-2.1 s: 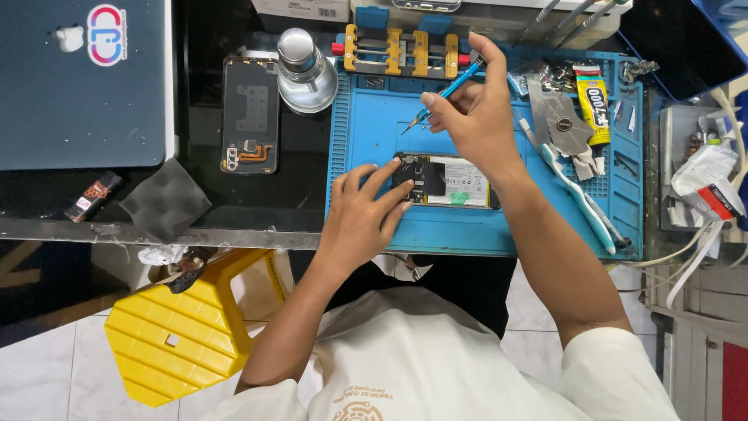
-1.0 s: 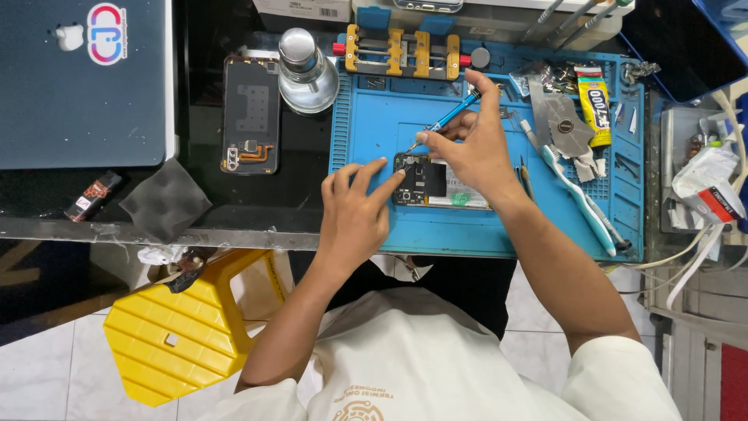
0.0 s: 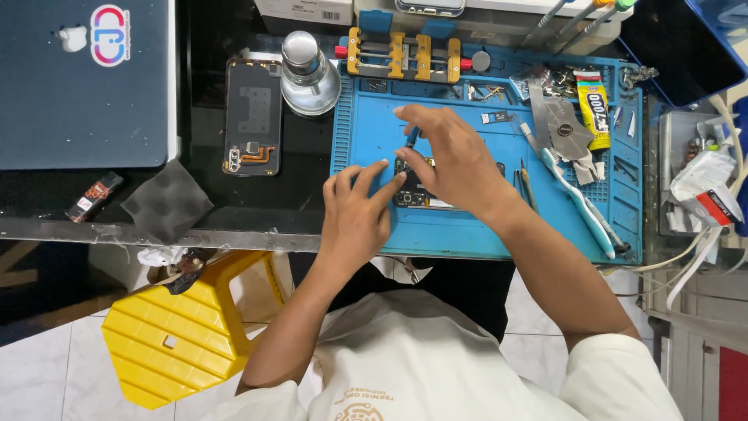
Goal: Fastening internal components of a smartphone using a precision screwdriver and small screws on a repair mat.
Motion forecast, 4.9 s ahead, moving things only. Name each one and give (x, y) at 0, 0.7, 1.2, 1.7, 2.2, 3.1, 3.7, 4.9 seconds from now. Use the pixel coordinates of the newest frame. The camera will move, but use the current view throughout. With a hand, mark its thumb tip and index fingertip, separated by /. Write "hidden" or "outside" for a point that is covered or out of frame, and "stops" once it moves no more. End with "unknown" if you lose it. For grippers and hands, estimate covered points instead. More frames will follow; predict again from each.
blue precision screwdriver: (414, 136) (416, 134) (418, 134) (417, 133) (419, 134) (419, 133) (419, 134) (470, 105)
left hand: (377, 202)/(402, 182) (376, 202)/(403, 181) (377, 203)/(403, 182) (376, 202)/(403, 182) (377, 201)/(405, 181) (376, 203)/(403, 181) (375, 200)/(402, 181) (408, 200)/(415, 176)
right hand: (400, 150)/(395, 110) (405, 148)/(406, 105) (407, 152)/(409, 108) (409, 147)/(406, 108) (406, 151)/(407, 109) (408, 151)/(407, 108) (406, 147)/(407, 118) (451, 108)/(489, 55)

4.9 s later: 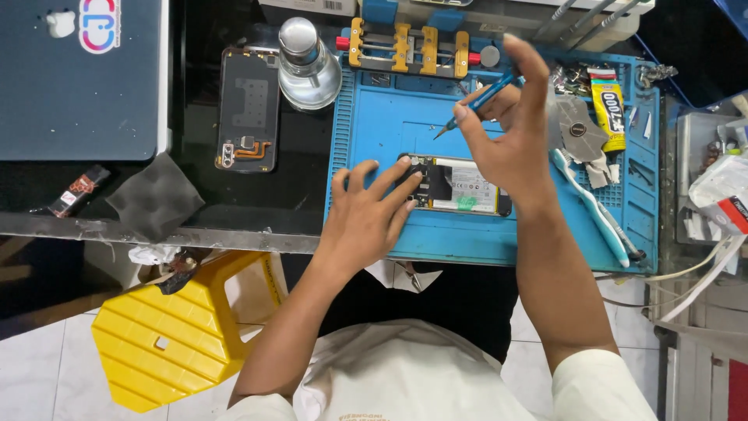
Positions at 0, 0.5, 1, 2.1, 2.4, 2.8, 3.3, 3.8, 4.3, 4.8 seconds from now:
blue precision screwdriver: (479, 102) (512, 72) (492, 89) (474, 97) (474, 97) (483, 92) (476, 94) (482, 95) (480, 109) (458, 123)
left hand: (410, 202)/(419, 177) (411, 202)/(418, 176) (397, 130)/(431, 120) (392, 133)/(425, 128) (394, 136)/(431, 126) (394, 136)/(429, 128) (396, 134)/(428, 127) (397, 133)/(426, 128) (397, 124)/(424, 115) (415, 109)/(428, 92)
right hand: (459, 105)/(502, 47) (489, 79)/(549, 15) (472, 96)/(522, 34) (458, 106)/(498, 46) (458, 105)/(499, 44) (466, 97)/(511, 38) (460, 100)/(502, 40) (463, 103)/(504, 39) (459, 108)/(500, 50) (432, 136)/(468, 72)

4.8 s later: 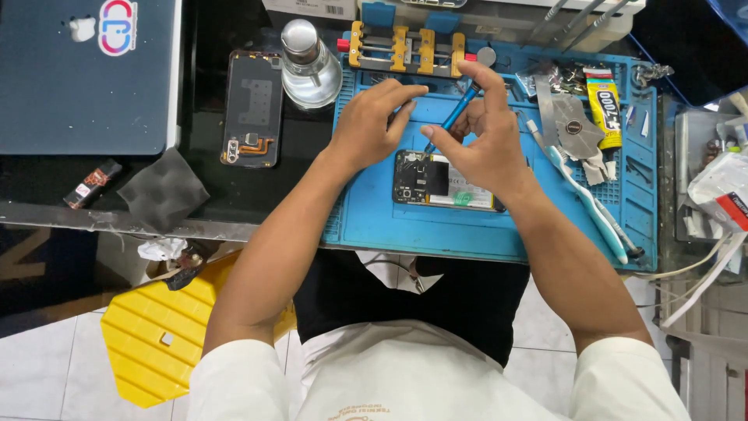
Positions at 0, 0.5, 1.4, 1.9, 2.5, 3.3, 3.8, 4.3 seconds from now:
blue precision screwdriver: (452, 117) (434, 127) (480, 104) (474, 127) (468, 138) (464, 139) (463, 138) (449, 143)
opened smartphone with exposed battery: (450, 181) (450, 181) (464, 176) (468, 170) stops
left hand: (412, 105)/(425, 89) (411, 107)/(424, 92) (408, 202)/(420, 143) (412, 198)/(419, 135) (411, 196)/(412, 142) stops
right hand: (427, 130)/(461, 67) (406, 148)/(433, 85) (456, 109)/(505, 46) (449, 140)/(498, 83) (451, 155)/(494, 102) (447, 157)/(485, 105) (446, 155)/(482, 102) (438, 160)/(454, 112)

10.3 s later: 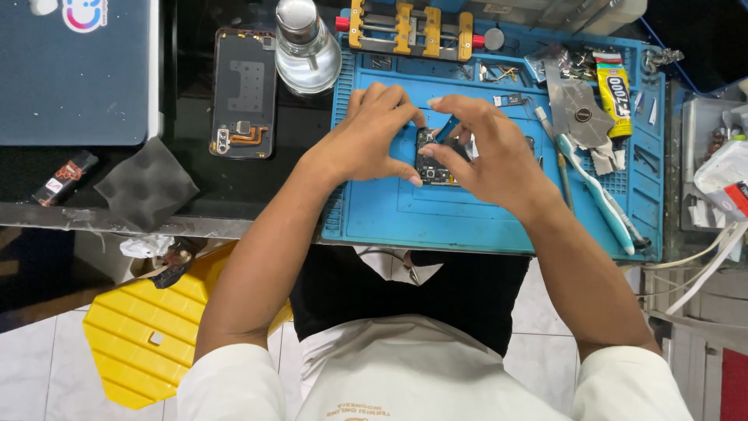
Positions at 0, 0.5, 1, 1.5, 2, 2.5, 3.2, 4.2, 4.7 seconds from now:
blue precision screwdriver: (445, 130) (446, 130) (444, 130) (442, 132) (468, 105) (484, 68) (494, 77) (485, 165) (486, 166)
left hand: (418, 186)/(416, 131) (417, 186)/(416, 132) (416, 187)/(416, 131) (415, 185)/(415, 132) (416, 189)/(419, 127) (431, 175)/(427, 100) (418, 199)/(428, 100) (415, 195)/(427, 121) (415, 195)/(427, 122)
right hand: (432, 148)/(436, 103) (432, 148)/(436, 101) (433, 147)/(434, 103) (425, 151)/(425, 105) (444, 124)/(475, 64) (464, 74)/(513, 27) (474, 75)/(523, 36) (473, 167)/(512, 141) (474, 166)/(512, 141)

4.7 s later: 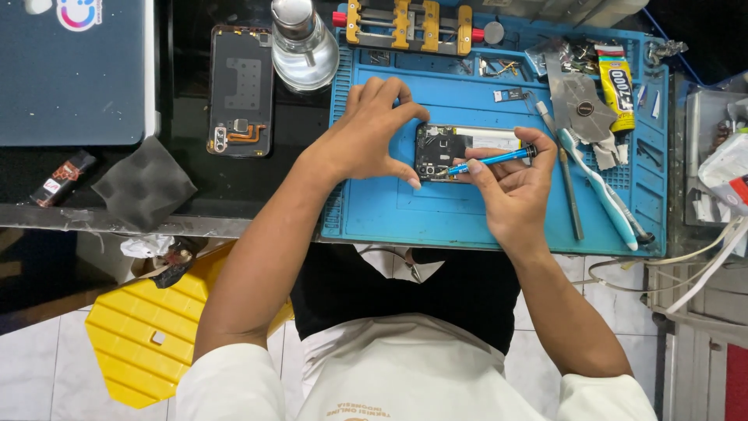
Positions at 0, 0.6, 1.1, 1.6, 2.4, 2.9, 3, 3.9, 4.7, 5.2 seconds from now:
blue precision screwdriver: (485, 163) (486, 162) (487, 160) (485, 159) (457, 156) (455, 155) (455, 155) (452, 153) (448, 154) (446, 157)
right hand: (473, 163)/(512, 137) (475, 161)/(514, 134) (473, 159)/(516, 130) (469, 159)/(510, 130) (438, 174)/(458, 126) (442, 174)/(452, 131) (443, 172)/(451, 132) (436, 171)/(449, 133) (435, 173)/(444, 137) (436, 173)/(440, 138)

